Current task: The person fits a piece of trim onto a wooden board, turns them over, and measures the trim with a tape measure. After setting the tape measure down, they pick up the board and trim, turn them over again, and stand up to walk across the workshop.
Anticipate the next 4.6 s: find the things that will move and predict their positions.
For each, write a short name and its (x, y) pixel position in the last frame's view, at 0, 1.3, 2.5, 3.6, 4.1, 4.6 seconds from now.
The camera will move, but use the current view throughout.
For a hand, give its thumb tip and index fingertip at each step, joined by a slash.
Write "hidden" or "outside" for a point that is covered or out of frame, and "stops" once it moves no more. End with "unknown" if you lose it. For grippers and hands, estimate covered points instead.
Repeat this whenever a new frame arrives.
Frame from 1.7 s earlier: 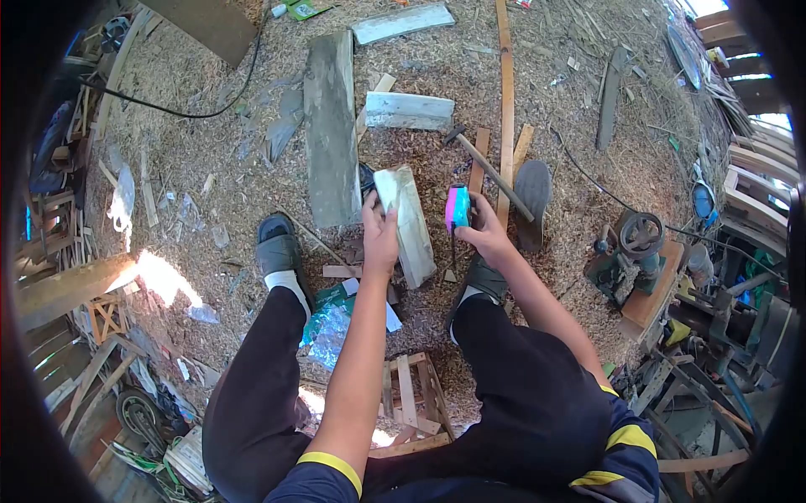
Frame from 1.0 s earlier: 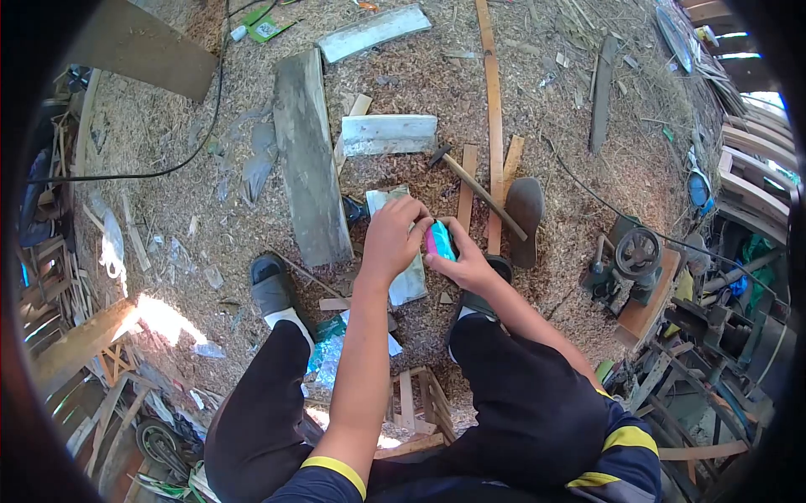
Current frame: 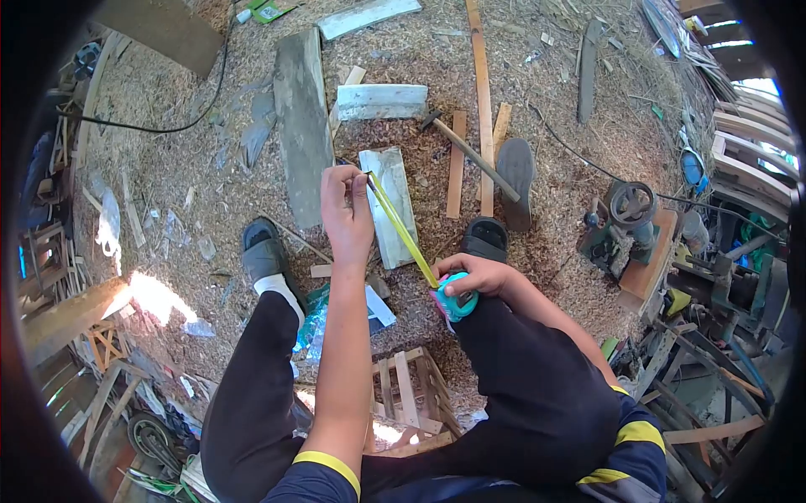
white painted trim piece: (390, 207) (390, 207) (377, 185) (379, 183) (388, 149) (395, 139)
pink and teal tape measure: (456, 297) (442, 265) (452, 283) (444, 280) (438, 259) (436, 247)
left hand: (360, 174)/(358, 175) (408, 194)/(407, 204) (371, 190)/(369, 186) (379, 190)/(375, 180) (384, 159)/(382, 152) (386, 145)/(384, 139)
right hand: (445, 296)/(430, 288) (429, 250)/(426, 255) (442, 259)/(437, 269) (432, 254)/(427, 262) (427, 233)/(421, 243) (427, 221)/(421, 232)

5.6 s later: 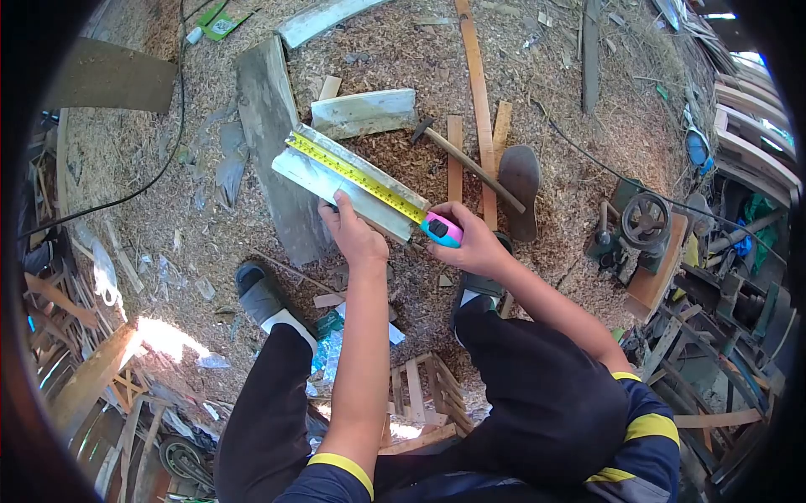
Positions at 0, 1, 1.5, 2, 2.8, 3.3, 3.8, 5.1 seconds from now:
white painted trim piece: (351, 184) (354, 194) (360, 196) (362, 199) (365, 187) (377, 175) (382, 181) (355, 206)
pink and teal tape measure: (442, 230) (460, 211) (468, 210) (468, 208) (470, 198) (486, 192) (494, 201) (450, 201)
left hand: (336, 193)/(333, 185) (344, 193)/(341, 181) (356, 192)/(351, 184) (346, 197)/(355, 187) (354, 181)/(357, 173) (365, 182)/(375, 164) (377, 181)/(377, 169) (365, 194)/(349, 194)
right hand: (431, 249)/(435, 215) (457, 228)/(450, 196) (465, 227)/(457, 193) (468, 225)/(458, 192) (468, 216)/(458, 182) (482, 209)/(474, 173) (487, 221)/(484, 185) (458, 216)/(453, 190)

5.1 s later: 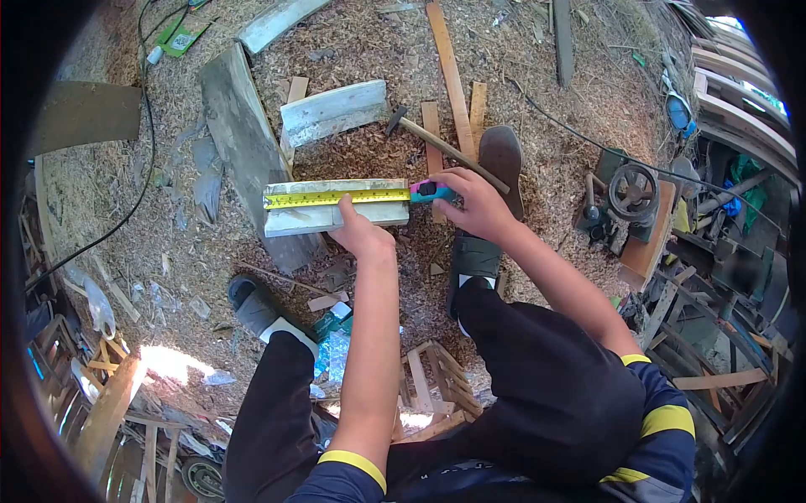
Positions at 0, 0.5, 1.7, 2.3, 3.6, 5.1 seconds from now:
white painted trim piece: (336, 206) (336, 206) (298, 266) (309, 339) (284, 293) (287, 289)
pink and teal tape measure: (432, 191) (429, 201) (443, 280) (459, 410) (338, 253) (342, 248)
left hand: (346, 194)/(330, 194) (344, 196)/(329, 195) (274, 278)/(287, 236) (279, 359)/(292, 308) (276, 306)/(277, 273) (282, 303)/(283, 272)
right hand: (442, 205)/(434, 180) (440, 217)/(433, 191) (461, 291)/(441, 268) (483, 410)/(451, 408) (361, 259)/(329, 242) (361, 257)/(335, 234)

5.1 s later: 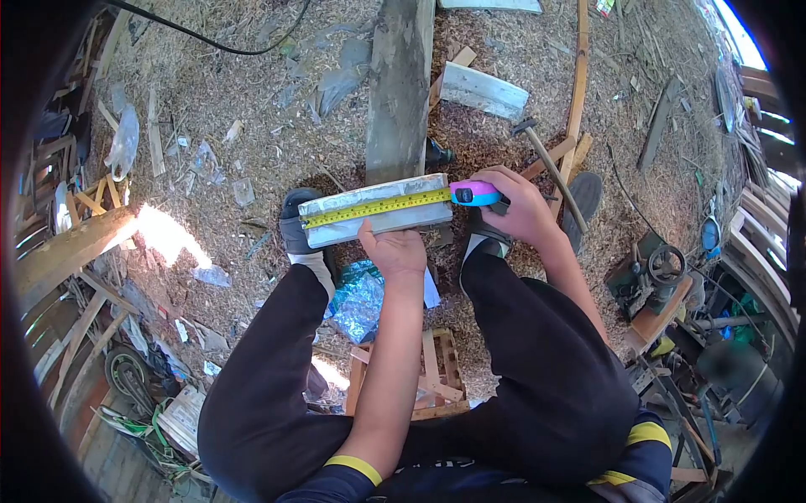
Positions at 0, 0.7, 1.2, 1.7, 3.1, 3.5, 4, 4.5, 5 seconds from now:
white painted trim piece: (377, 210) (371, 197) (372, 190) (373, 184) (385, 174) (384, 168) (387, 160) (397, 169) (381, 167)
pink and teal tape measure: (475, 194) (469, 181) (467, 177) (470, 171) (481, 168) (481, 163) (484, 158) (509, 135) (499, 153)
left hand: (368, 219)/(378, 194) (370, 202)/(378, 182) unknown
right hand: (486, 210)/(477, 179) (482, 193)/(471, 161) (479, 185)/(469, 154) (484, 178)/(473, 147) (494, 173)/(485, 141) (492, 166)/(483, 134) (494, 157)/(486, 127) (516, 145)/(528, 118) (486, 156)/(494, 131)

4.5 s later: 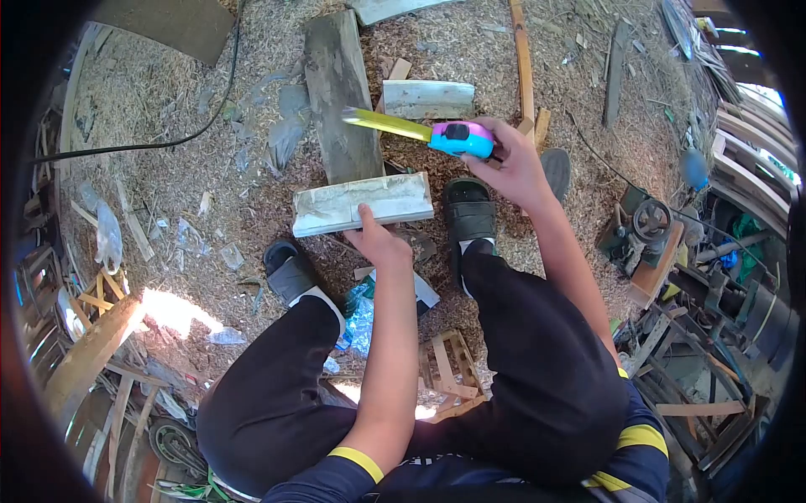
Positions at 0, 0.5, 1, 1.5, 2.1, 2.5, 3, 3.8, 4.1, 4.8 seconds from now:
white painted trim piece: (363, 204) (347, 208) (361, 199) (355, 225) (359, 228) (362, 226) (361, 227) (354, 218) (360, 215) (432, 133)
pink and teal tape measure: (461, 140) (458, 156) stops
weathered grey wooden board: (343, 101) (343, 101) (343, 101) (343, 101) (343, 101) (343, 101) (343, 101) (347, 115) (355, 119) (364, 127)
left hand: (362, 206)/(345, 207) (347, 215)/(329, 209) (337, 224)/(337, 222) (324, 244)/(326, 228) (326, 234)/(337, 225) (327, 228)/(334, 222) (325, 229)/(333, 221) (349, 225)/(341, 207) (374, 239)/(362, 220) (372, 232)/(363, 209)
right hand: (465, 159)/(471, 127) (442, 171)/(444, 143) (419, 203)/(406, 189) (405, 218)/(392, 208) (408, 234)/(391, 209) (404, 198)/(402, 188) (398, 193)/(398, 198) (405, 218)/(388, 187) (412, 208)/(402, 193) (461, 167)/(465, 153)

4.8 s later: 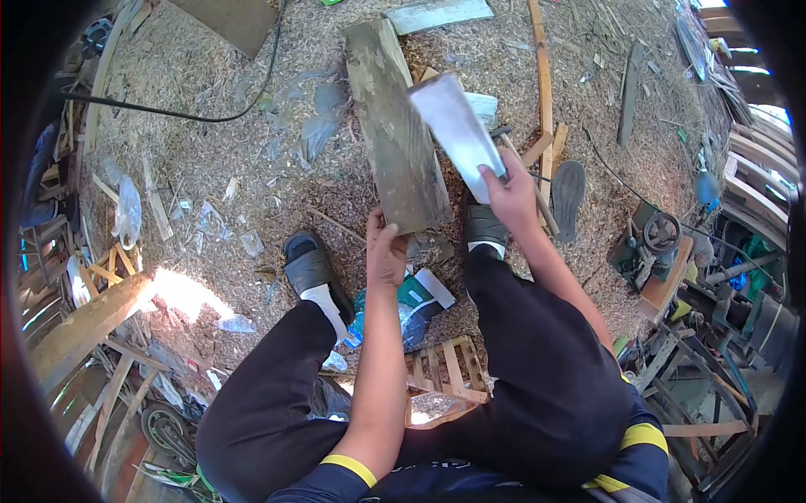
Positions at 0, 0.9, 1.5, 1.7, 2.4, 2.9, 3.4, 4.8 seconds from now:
white painted trim piece: (458, 135) (601, 180) (676, 386) (624, 289) hidden hidden hidden (634, 232)
weathered grey wooden board: (395, 126) (458, 161) (460, 244) (399, 187) (423, 166) (436, 166) (421, 200) (309, 148)
left hand: (397, 224)/(389, 202) (450, 259)/(468, 231) outside outside (389, 430)/(388, 394) (409, 398)/(375, 301) (229, 235)/(288, 199) (128, 378)/(156, 286)
right hand: (484, 167)/(488, 155) (624, 233)/(628, 210) (702, 387)/(700, 363) (654, 314)/(643, 264) (514, 272)/(469, 278) (504, 264)/(491, 261) (501, 446)/(506, 406) (642, 296)/(653, 231)

